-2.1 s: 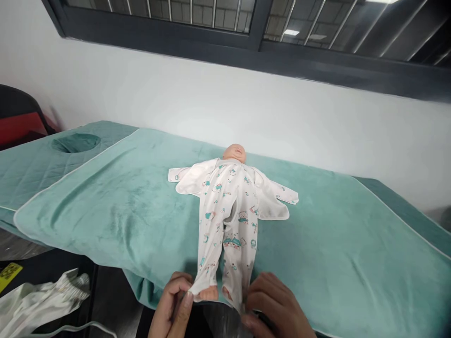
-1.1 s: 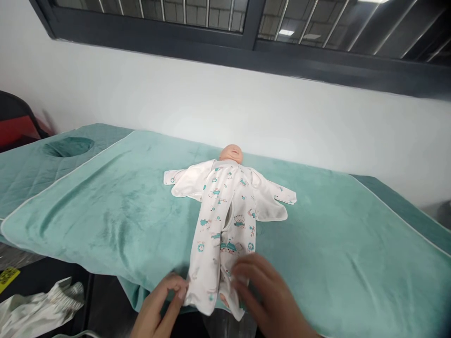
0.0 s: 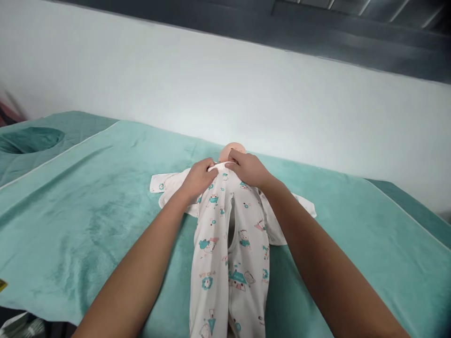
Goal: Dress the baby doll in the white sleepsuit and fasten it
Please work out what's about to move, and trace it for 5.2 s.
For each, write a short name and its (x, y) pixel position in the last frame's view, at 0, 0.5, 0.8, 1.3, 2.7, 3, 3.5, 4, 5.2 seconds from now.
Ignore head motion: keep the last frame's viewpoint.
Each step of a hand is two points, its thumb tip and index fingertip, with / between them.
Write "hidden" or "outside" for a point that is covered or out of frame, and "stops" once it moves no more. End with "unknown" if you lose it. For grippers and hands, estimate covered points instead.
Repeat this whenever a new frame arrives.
white printed baby pants: (230, 246) (231, 248) (232, 247) (233, 246) (235, 260) (248, 290) outside (242, 314) outside
left hand: (216, 169)/(213, 174) (210, 171)/(214, 167) (212, 175)/(216, 173) (213, 173)/(211, 180) (202, 188)/(208, 183) (209, 283)/(209, 274) outside outside unknown
right hand: (228, 164)/(234, 167) (258, 182)/(253, 178) (257, 186)/(254, 184) (258, 182)/(260, 186) (266, 221)/(266, 214) outside outside outside outside

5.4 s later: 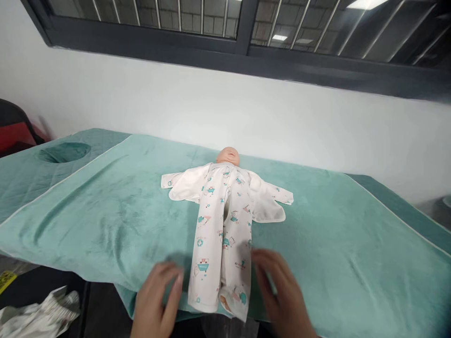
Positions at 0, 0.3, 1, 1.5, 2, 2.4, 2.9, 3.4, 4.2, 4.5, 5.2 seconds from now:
white printed baby top: (256, 193) (256, 193) (257, 186) (259, 188) (261, 191) (262, 194) (260, 193) (232, 184) (230, 190) stops
left hand: (178, 279)/(183, 270) (203, 210)/(208, 202) (212, 211)/(219, 204) (213, 212)/(215, 208) (203, 221)/(205, 228) (200, 225)/(202, 233) (183, 187)/(181, 192) (228, 216)/(225, 221) (228, 162)/(234, 161) (231, 161)/(231, 164) (228, 163)/(229, 168)
right hand: (256, 270)/(248, 260) (241, 221)/(232, 208) (243, 213)/(237, 201) (242, 224)/(233, 217) (254, 226)/(248, 228) (270, 238)/(257, 239) (271, 196)/(277, 204) (249, 225)/(248, 221) (232, 165)/(237, 171) (235, 167)/(239, 171) (235, 166)/(231, 167)

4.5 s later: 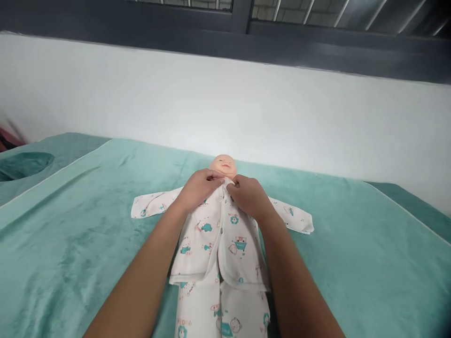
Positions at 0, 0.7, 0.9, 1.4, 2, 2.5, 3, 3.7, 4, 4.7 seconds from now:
right hand: (232, 186)/(237, 192) (231, 186)/(226, 185) (233, 187)/(227, 180) (228, 184)/(226, 184) (230, 190)/(226, 183) (229, 188)/(228, 183) (230, 186)/(226, 185) (228, 187)/(226, 189) (229, 189)/(226, 186) (229, 189)/(229, 181)

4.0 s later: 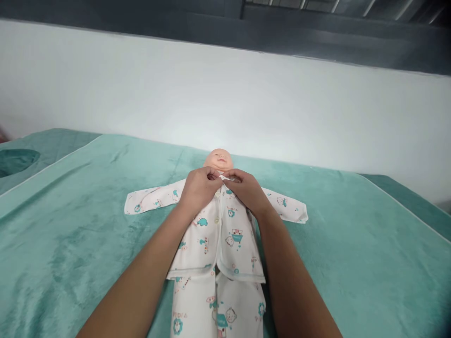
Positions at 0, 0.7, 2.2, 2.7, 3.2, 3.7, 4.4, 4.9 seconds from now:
left hand: (219, 180)/(220, 183) (219, 178)/(221, 170) (222, 177)/(220, 173) (214, 175)/(221, 175) (215, 188)/(219, 193) (218, 202)/(215, 203) (220, 195)/(217, 199) (222, 192)/(217, 199)
right hand: (225, 181)/(222, 179) (224, 182)/(225, 174) (225, 177)/(225, 176) (225, 177)/(227, 176) (218, 203)/(229, 204) (226, 196)/(230, 204) (224, 192)/(228, 201) (226, 191)/(225, 200)

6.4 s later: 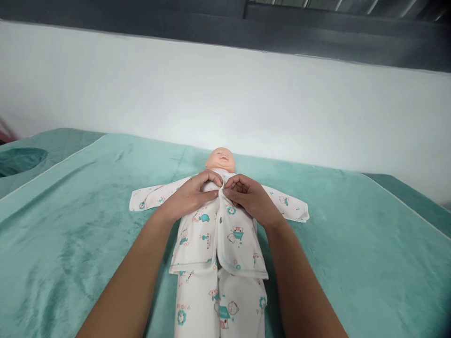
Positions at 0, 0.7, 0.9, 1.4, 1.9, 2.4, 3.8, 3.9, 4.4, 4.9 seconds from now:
left hand: (219, 191)/(222, 187) (212, 185)/(213, 188) (213, 189)/(213, 193) (220, 223)/(216, 224) (216, 222)/(213, 224) (223, 222)/(220, 220) (213, 223)/(217, 215) (212, 223)/(217, 215) (216, 220)/(217, 212) (223, 217)/(223, 210)
right hand: (226, 190)/(227, 190) (214, 207)/(236, 215) (215, 214)/(239, 224) (224, 218)/(232, 227) (223, 224)/(231, 236) (224, 224)/(229, 231) (225, 230)/(231, 220) (226, 229)/(232, 221) (226, 221)/(229, 215) (225, 213)/(230, 214)

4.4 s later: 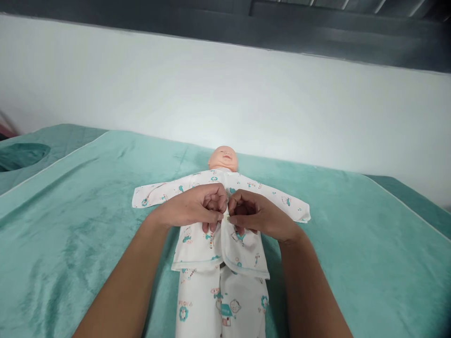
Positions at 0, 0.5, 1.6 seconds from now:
left hand: (220, 218)/(221, 210) (227, 215)/(227, 209) (198, 287)/(203, 284)
right hand: (229, 220)/(232, 214) (228, 211)/(233, 212) (237, 326)/(222, 295)

